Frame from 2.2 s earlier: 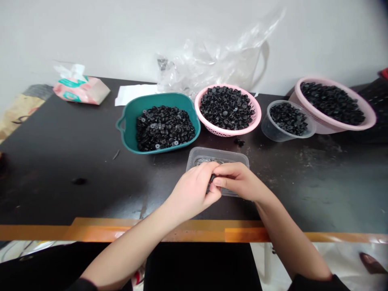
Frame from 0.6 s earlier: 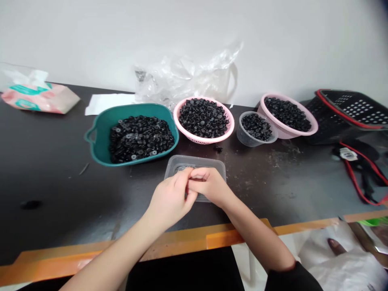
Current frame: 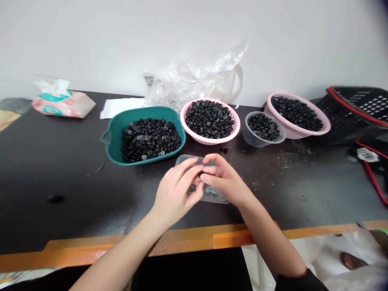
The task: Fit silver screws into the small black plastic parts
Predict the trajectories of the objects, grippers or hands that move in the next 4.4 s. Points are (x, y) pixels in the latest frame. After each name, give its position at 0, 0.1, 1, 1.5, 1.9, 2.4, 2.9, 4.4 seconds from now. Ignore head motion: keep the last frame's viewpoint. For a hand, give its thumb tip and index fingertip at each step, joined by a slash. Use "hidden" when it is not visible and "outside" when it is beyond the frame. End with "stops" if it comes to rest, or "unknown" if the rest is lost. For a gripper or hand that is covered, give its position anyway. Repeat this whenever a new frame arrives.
small black plastic part with silver screw: (199, 175) (206, 185) hidden hidden (210, 267) (213, 277) (215, 262) (203, 249)
left hand: (197, 182)/(202, 168) (199, 189)/(204, 179) (209, 271)/(204, 274) (206, 264)/(204, 262) (204, 284)/(210, 268) (206, 281)/(215, 273) (204, 272)/(217, 259) (196, 259)/(201, 251)
right hand: (200, 180)/(201, 167) (205, 190)/(204, 171) (204, 268)/(207, 266) (201, 261)/(203, 261) (211, 282)/(205, 261) (221, 282)/(216, 282) (217, 272)/(213, 267) (208, 257)/(207, 249)

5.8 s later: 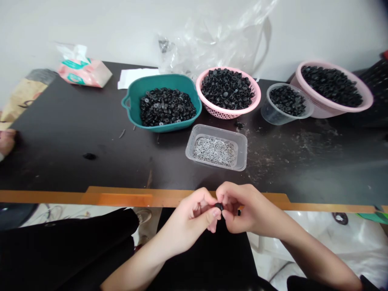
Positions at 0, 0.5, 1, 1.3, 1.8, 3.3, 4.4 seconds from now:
small black plastic part with silver screw: (219, 207) (215, 198) (215, 200) (215, 204) hidden hidden hidden
left hand: (223, 209)/(215, 212) (212, 205)/(217, 203) (212, 205)/(215, 205) (211, 208)/(216, 207) (212, 220)/(214, 215) (210, 260)/(210, 254) (208, 234)/(212, 228)
right hand: (226, 218)/(224, 209) (223, 209)/(218, 203) (219, 207)/(222, 211) (219, 212)/(223, 215) (222, 225)/(227, 228) (214, 259)/(214, 263) (207, 226)/(208, 232)

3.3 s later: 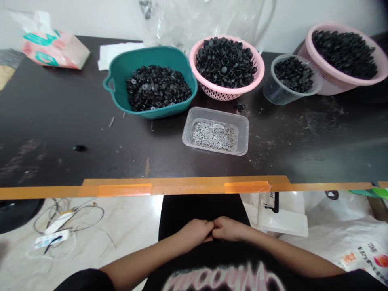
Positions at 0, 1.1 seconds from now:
left hand: (212, 238)/(212, 232) (209, 217)/(213, 211)
right hand: (216, 236)/(216, 240) (208, 209)/(209, 215)

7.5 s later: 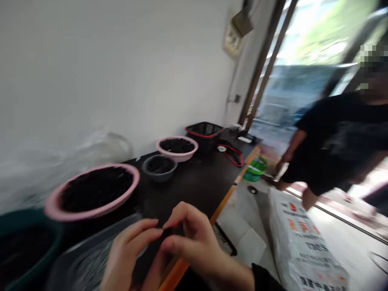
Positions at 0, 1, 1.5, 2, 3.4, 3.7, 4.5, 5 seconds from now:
left hand: (151, 250)/(154, 240) outside outside outside outside outside outside outside
right hand: (161, 256)/(169, 233) outside outside outside outside outside outside outside

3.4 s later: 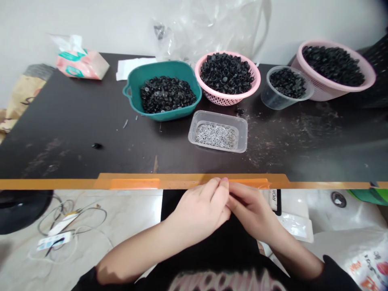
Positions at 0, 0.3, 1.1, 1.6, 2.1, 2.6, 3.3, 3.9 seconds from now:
small black plastic part with silver screw: hidden hidden (224, 193) (227, 190) (224, 187) (236, 187) (241, 191) (233, 185)
left hand: (224, 196)/(227, 182) (219, 186)/(221, 176) (213, 193)/(216, 197) (220, 194)/(222, 191) (222, 192)/(229, 184) (231, 194)/(238, 179) (237, 199)/(245, 186) (230, 191)/(236, 184)
right hand: (220, 198)/(217, 205) (214, 187)/(210, 188) (225, 201)/(222, 194) (229, 198)/(229, 189) (228, 193)/(226, 188) (242, 193)/(240, 183) (250, 194)/(249, 185) (238, 188)/(237, 181)

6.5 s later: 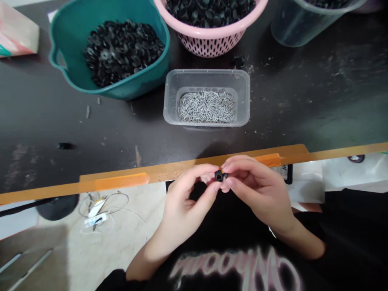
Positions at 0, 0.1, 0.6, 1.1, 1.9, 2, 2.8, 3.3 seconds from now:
small black plastic part with silver screw: (220, 175) (219, 176) (220, 181) (221, 181) (225, 182) (224, 182) (220, 179) (220, 179)
left hand: (216, 186)/(218, 171) (215, 185)/(215, 170) (212, 189)/(217, 172) (215, 191)/(219, 178) (218, 191)/(223, 176) (219, 192)/(224, 177) (217, 190)/(220, 174) (215, 190)/(220, 175)
right hand: (226, 182)/(225, 175) (224, 183)/(224, 175) (224, 191)/(224, 182) (229, 185)/(225, 174) (230, 188)/(230, 178) (230, 188)/(228, 177) (236, 178)/(231, 171) (230, 171)/(223, 175)

